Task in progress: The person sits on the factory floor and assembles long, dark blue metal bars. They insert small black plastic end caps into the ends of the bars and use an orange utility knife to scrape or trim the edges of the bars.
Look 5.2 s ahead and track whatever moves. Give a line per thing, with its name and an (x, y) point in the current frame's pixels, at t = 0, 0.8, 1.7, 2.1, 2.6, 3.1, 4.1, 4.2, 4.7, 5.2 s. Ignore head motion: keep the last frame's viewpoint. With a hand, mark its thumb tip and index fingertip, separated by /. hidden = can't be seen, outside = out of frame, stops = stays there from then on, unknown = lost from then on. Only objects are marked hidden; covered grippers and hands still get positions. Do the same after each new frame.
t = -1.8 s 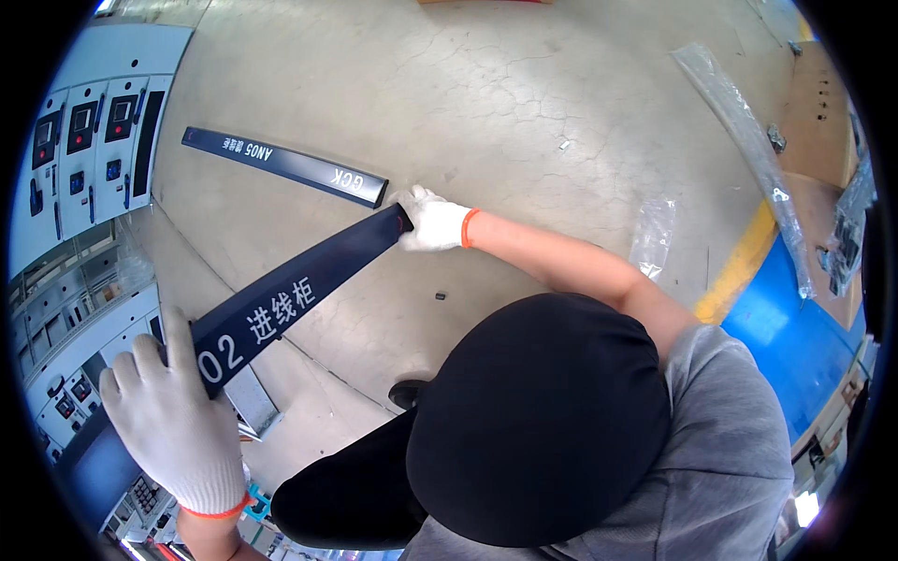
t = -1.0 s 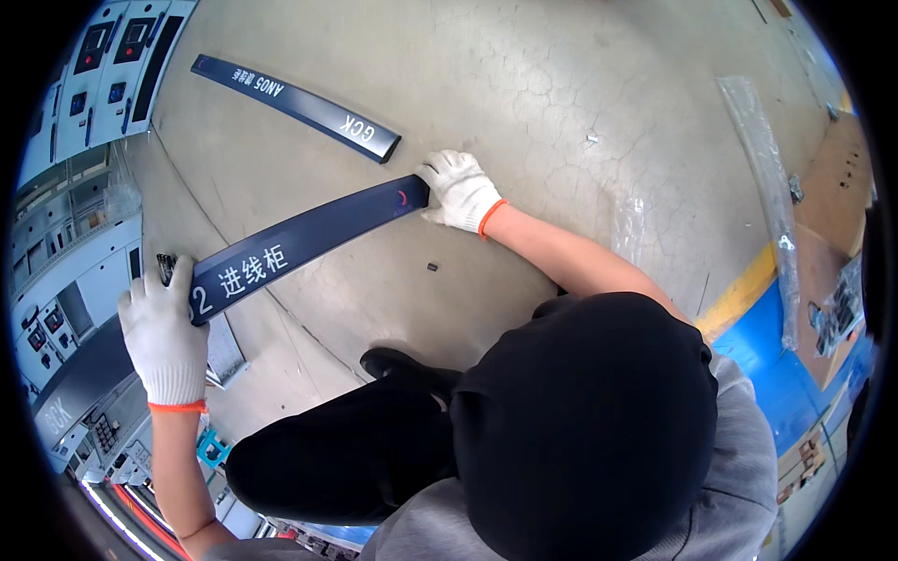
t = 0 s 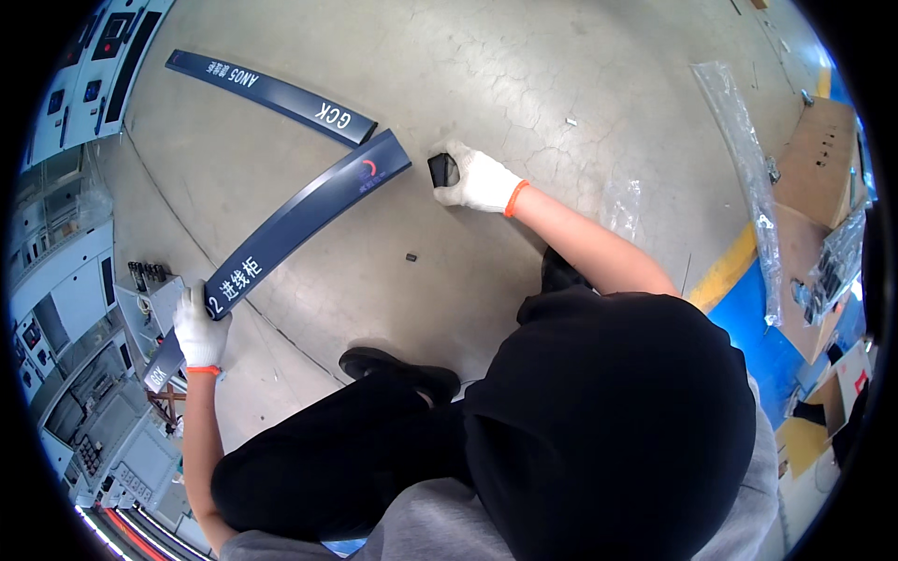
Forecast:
dark blue metal bar labeled AN02: (260, 255) (271, 282) (274, 280) (280, 258) (283, 249) (305, 257) (348, 287) (362, 280) (393, 204) (367, 244)
black plastic end cap: (442, 170) (422, 200) (450, 204) (474, 165) (482, 167) (488, 170) (453, 233) (454, 230) (459, 215) (464, 199)
left hand: (220, 312)/(202, 282) (223, 328)/(203, 296) (220, 322)/(200, 290) (212, 306)/(194, 277) (227, 296)/(211, 268) (235, 299)/(221, 279) (303, 334)/(312, 302) (305, 319)/(312, 289) (312, 289)/(312, 266) (317, 300)/(321, 268)
right hand: (440, 191)/(434, 154) (434, 237)/(399, 166) (450, 250)/(421, 163) (445, 170)/(455, 134) (460, 127)/(464, 139) (439, 183)/(460, 153) (439, 257)/(423, 225) (450, 246)/(434, 223) (480, 175)/(460, 181) (425, 227)/(424, 178)

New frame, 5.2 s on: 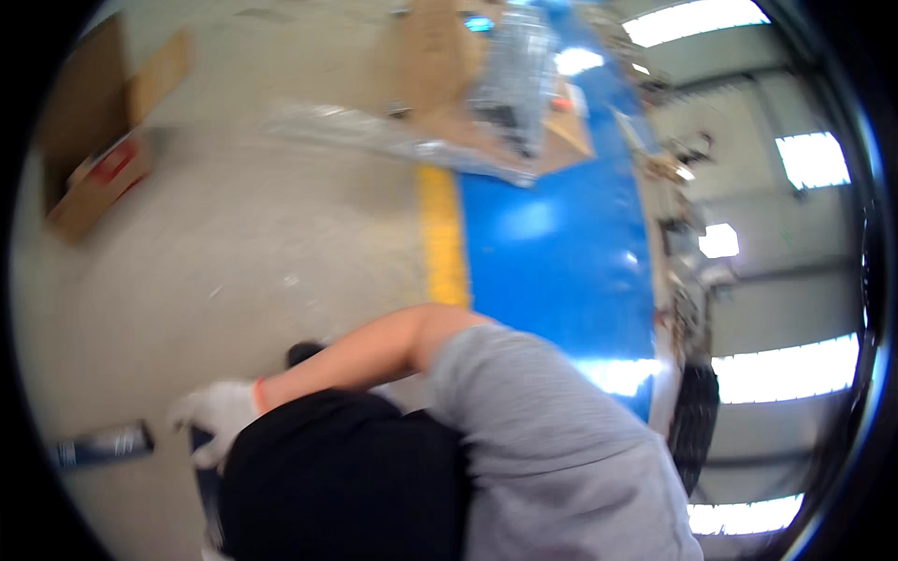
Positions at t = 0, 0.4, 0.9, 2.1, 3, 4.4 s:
dark blue metal bar labeled AN02: (208, 491) (189, 512) (191, 509) outside hidden (109, 312)
left hand: (234, 545)/(216, 524) (208, 523)/(178, 500) (213, 521)/(177, 502) (166, 472)/(149, 451) (184, 395)/(164, 388) (185, 362)/(146, 369)
right hand: (206, 460)/(181, 429) (193, 450)/(149, 407) (215, 432)/(182, 403) (186, 432)/(161, 406) (145, 386)/(133, 344) (124, 409)/(102, 404)

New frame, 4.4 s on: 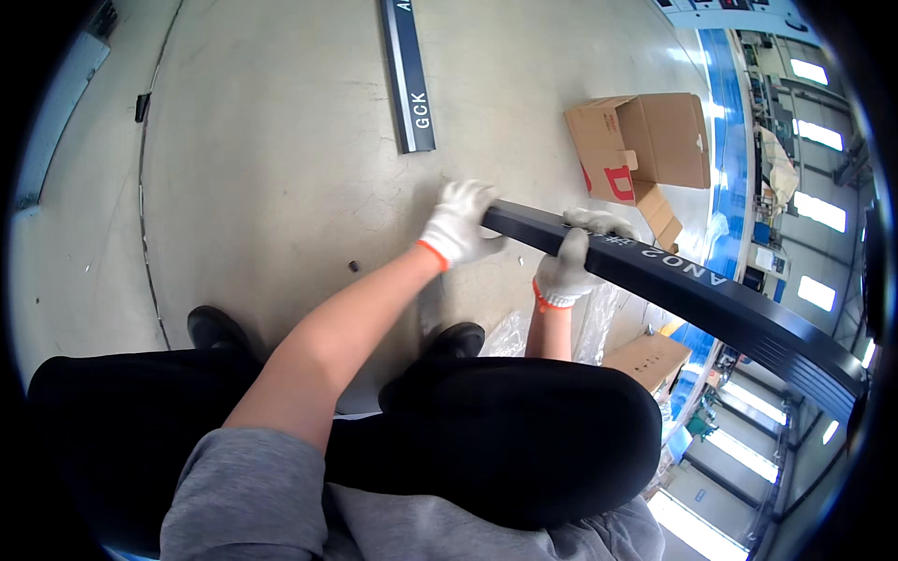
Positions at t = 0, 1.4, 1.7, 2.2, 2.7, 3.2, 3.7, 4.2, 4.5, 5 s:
dark blue metal bar labeled AN02: (652, 273) (677, 290) (713, 314) (679, 313) (718, 348) (753, 403) (684, 336) (677, 306) (726, 335) (661, 334)
black plastic end cap: hidden (499, 217) (532, 227) (479, 230) (507, 273) (516, 269) (499, 249) (491, 235) (533, 246) (488, 243)
left hand: (498, 235)/(501, 191) (607, 252)/(607, 245) (658, 293)/(666, 270) (587, 261)/(595, 250) (671, 352)/(696, 310) (726, 391)/(750, 357) (651, 328)/(661, 302) (615, 287)/(615, 278) (675, 324)/(684, 298) (559, 284)/(563, 271)
right hand: (579, 230)/(605, 221) (740, 296)/(745, 286) (818, 380)/(831, 360) (667, 286)/(692, 278) (756, 393)/(804, 331) unknown

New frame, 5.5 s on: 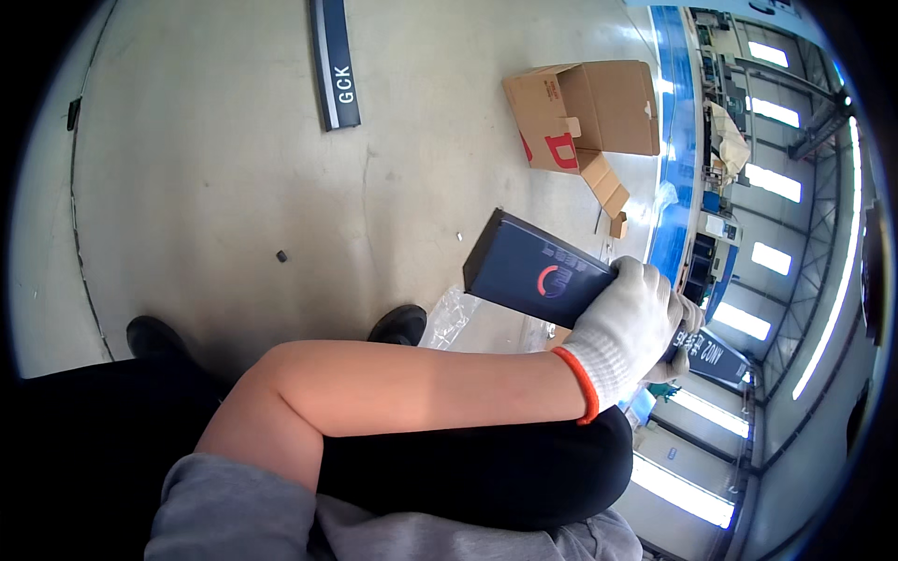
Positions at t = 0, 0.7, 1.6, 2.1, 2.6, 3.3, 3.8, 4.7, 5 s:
dark blue metal bar labeled AN02: (673, 334) (655, 322) (435, 117) outside hidden hidden hidden hidden hidden
black plastic end cap: (481, 250) (477, 183) hidden hidden hidden hidden hidden hidden hidden
black plastic end cap: (73, 114) (73, 114) (73, 114) (73, 114) (78, 132) (87, 160) (224, 25) (763, 164) (715, 114)
left hand: (658, 336)/(650, 302) (733, 421)/(680, 422) outside (151, 259)/(185, 202) (48, 249)/(39, 229) (41, 228)/(35, 204) unknown
right hand: (692, 362)/(713, 332) (678, 348)/(702, 322) (560, 238)/(585, 214) unknown

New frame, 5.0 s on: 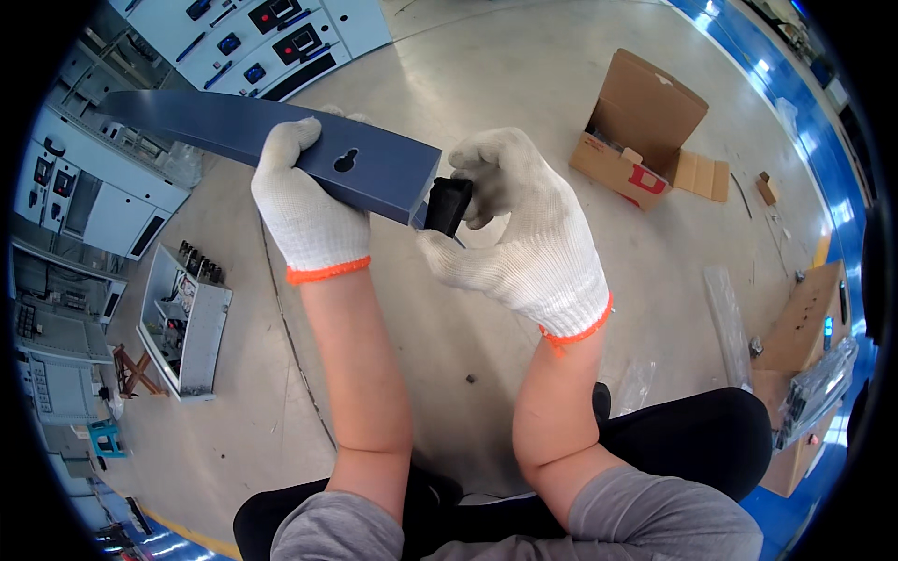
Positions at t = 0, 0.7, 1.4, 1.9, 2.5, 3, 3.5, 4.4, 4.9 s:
dark blue metal bar labeled AN02: (260, 129) (258, 148) (269, 154) (294, 156) (306, 153) (310, 157) (301, 163) (317, 136) (443, 80)
black plastic end cap: (448, 206) (441, 215) (443, 181) (475, 188) (492, 177) (478, 179) (449, 167) (431, 201) (444, 238)
left hand: (309, 128)/(312, 112) (303, 144)/(311, 127) (305, 149)/(322, 125) (329, 150)/(363, 125) (337, 151)/(372, 125) (336, 157)/(373, 127) (327, 158)/(356, 135) (386, 150)/(397, 147) (492, 149)/(457, 130)
right hand: (426, 240)/(462, 165) (413, 241)/(457, 139) (403, 242)/(482, 154) (407, 264)/(512, 191) (420, 257)/(510, 188) (467, 231)/(479, 192) (442, 185)/(492, 116) (462, 207)/(469, 194) (531, 194)/(511, 199)

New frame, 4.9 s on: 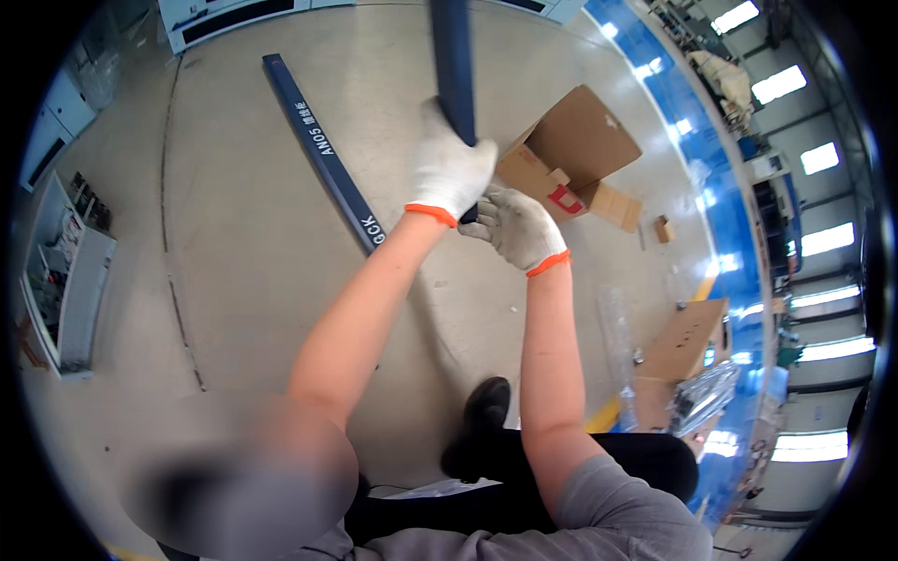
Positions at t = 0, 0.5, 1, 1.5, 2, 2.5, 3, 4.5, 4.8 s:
dark blue metal bar labeled AN02: (452, 56) (522, 70) (411, 112) (429, 112) (448, 121) (456, 122) (468, 132) (503, 168) (472, 172)
black plastic end cap: (469, 215) (556, 239) (494, 238) (520, 232) (547, 231) (568, 244) (579, 251) (590, 282) (571, 278)
left hand: (477, 138)/(444, 108) (560, 150)/(530, 133) (462, 157)/(438, 157) (483, 152)/(477, 159) (498, 148)/(500, 155) (505, 145)/(503, 148) (517, 158)/(513, 155) (527, 195)/(524, 195) (515, 206)/(514, 207)
right hand: (495, 190)/(467, 189) (540, 250)/(554, 206) (481, 241)/(498, 197) (506, 243)/(531, 214) (530, 239)/(559, 222) (576, 245)/(564, 234) (593, 251)/(590, 241) (600, 277)/(580, 250) (586, 264)/(591, 229)

